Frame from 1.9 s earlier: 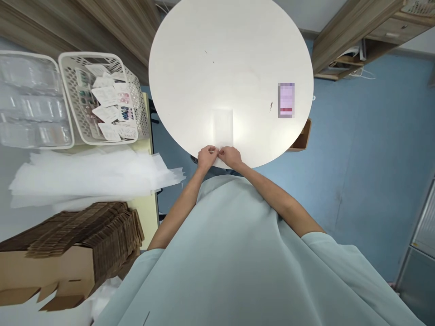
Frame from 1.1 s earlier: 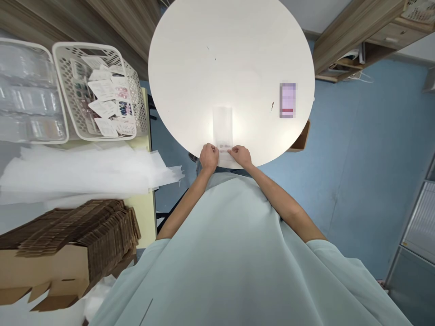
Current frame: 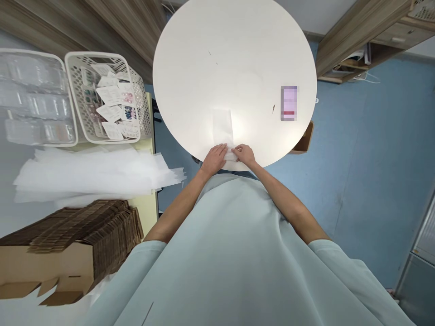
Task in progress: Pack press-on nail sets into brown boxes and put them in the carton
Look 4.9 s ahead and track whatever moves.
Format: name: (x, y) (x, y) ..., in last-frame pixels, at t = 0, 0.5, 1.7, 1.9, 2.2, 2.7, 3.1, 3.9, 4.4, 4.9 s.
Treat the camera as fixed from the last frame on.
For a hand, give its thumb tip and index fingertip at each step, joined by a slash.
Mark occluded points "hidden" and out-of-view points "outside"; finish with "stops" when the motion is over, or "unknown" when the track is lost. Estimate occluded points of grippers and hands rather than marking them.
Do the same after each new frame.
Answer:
white foam wrap with nail set: (224, 136) (221, 138) (218, 126) (221, 134) (224, 146) (225, 139) (223, 140) (215, 142) (191, 139) (193, 143)
left hand: (223, 160)/(230, 148) (224, 158)/(227, 148) (220, 138)/(222, 129) (225, 153)/(224, 138) (223, 161)/(227, 149) (220, 142)/(221, 130) (222, 141)/(218, 131) (210, 149)/(208, 146) (187, 146)/(185, 142) (182, 163)/(185, 154)
right hand: (233, 149)/(234, 150) (238, 153)/(229, 144) (226, 141)/(219, 132) (230, 149)/(222, 140) (230, 160)/(226, 151) (228, 141)/(227, 133) (229, 140)/(224, 136) (216, 148)/(221, 150) (195, 146)/(200, 147) (203, 154)/(206, 155)

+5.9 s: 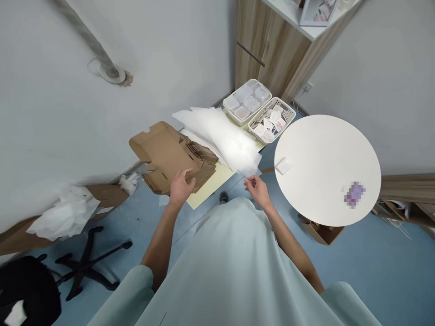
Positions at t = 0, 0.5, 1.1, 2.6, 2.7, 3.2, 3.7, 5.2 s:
brown folding cardboard box: (165, 156) (169, 156) (173, 157) (315, 175) (312, 178) (302, 181) (301, 181) (298, 179)
left hand: (194, 178)/(194, 171) (182, 174)/(186, 172) (180, 175)/(186, 173) (317, 190)/(321, 194) (313, 192)/(316, 196) (295, 190)/(302, 190) (291, 185)/(297, 183) (294, 175)/(297, 170)
right hand: (246, 180)/(247, 182) (207, 181)/(206, 176) (200, 182)/(199, 179) (346, 196)/(339, 201) (339, 198)/(332, 202) (323, 198)/(323, 199) (317, 183)/(325, 178) (307, 193)/(315, 183)

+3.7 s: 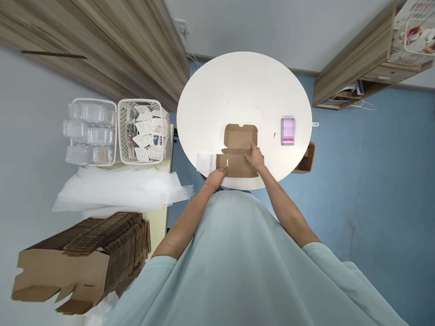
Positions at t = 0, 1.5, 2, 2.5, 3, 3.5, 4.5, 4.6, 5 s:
left hand: (224, 177)/(230, 169) (219, 166)/(220, 157) (228, 168)/(224, 167) (227, 166)/(226, 165) (226, 167)/(224, 169) (224, 168)/(225, 168) (224, 172)/(224, 173) (224, 172)/(224, 173) (215, 166)/(213, 168)
right hand: (246, 155)/(252, 142) (245, 171)/(246, 155) (244, 172)/(246, 154) (243, 175)/(246, 153) (244, 174)/(246, 154) (262, 170)/(261, 172) (253, 170)/(252, 170) (252, 170)/(252, 170) (250, 168)/(255, 173)

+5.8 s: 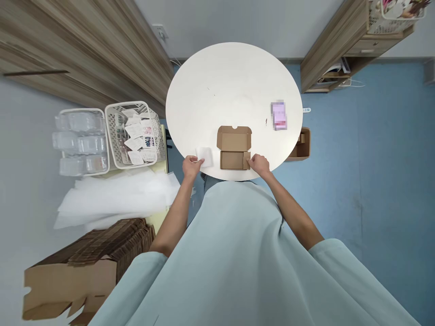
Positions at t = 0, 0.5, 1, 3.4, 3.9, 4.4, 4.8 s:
white foam wrap with nail set: (205, 157) (232, 159) (233, 160) (237, 156) hidden hidden hidden
brown folding cardboard box: (234, 150) (234, 150) (236, 150) (238, 147) (240, 156) (240, 158) (240, 160)
left hand: (203, 159)/(197, 159) (230, 163)/(226, 161) (228, 163)/(229, 161) unknown
right hand: (248, 159)/(251, 162) (249, 158)/(251, 160) (251, 159)/(252, 161) (249, 138)/(254, 130) (251, 162)/(251, 147) (254, 169)/(253, 160) (250, 173)/(251, 168)

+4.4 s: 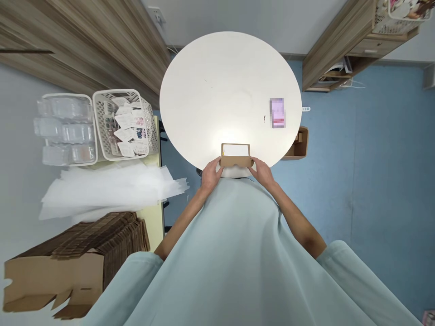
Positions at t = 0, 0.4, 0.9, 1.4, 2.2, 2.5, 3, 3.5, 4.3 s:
brown folding cardboard box: (236, 155) (235, 156) (236, 157) (235, 157) (237, 159) (236, 157) (237, 157) (237, 157) (241, 168)
left hand: (222, 167)/(221, 156) (223, 170)/(225, 162) (224, 164)/(224, 164) (223, 166)/(223, 163) (221, 158)/(224, 162) (223, 155)/(223, 152) (224, 156)/(223, 152) (227, 160)/(223, 154) (232, 174)/(229, 172)
right hand: (249, 167)/(249, 157) (246, 171)/(246, 165) (248, 167)/(247, 166) (248, 167)/(247, 165) (252, 157)/(250, 165) (250, 156)/(250, 152) (249, 157)/(249, 150) (250, 156)/(249, 151) (253, 172)/(252, 168)

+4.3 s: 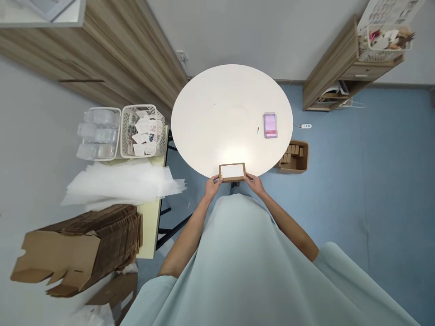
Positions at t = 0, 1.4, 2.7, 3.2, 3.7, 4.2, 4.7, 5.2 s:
brown folding cardboard box: (232, 172) (324, 169) (293, 155) (293, 154) (293, 154) hidden hidden hidden
left hand: (224, 177)/(222, 175) (311, 172)/(307, 170) (295, 157)/(295, 156) (293, 155)/(294, 154) (315, 152)/(315, 151) (321, 146)/(316, 146) (281, 152)/(279, 149) (251, 149)/(250, 144)
right hand: (243, 176)/(243, 174) (334, 177)/(335, 176) (292, 161)/(294, 159) (294, 161)/(293, 160) (317, 155)/(313, 152) (325, 141)/(320, 138) (301, 134)/(298, 128) (279, 125)/(276, 118)

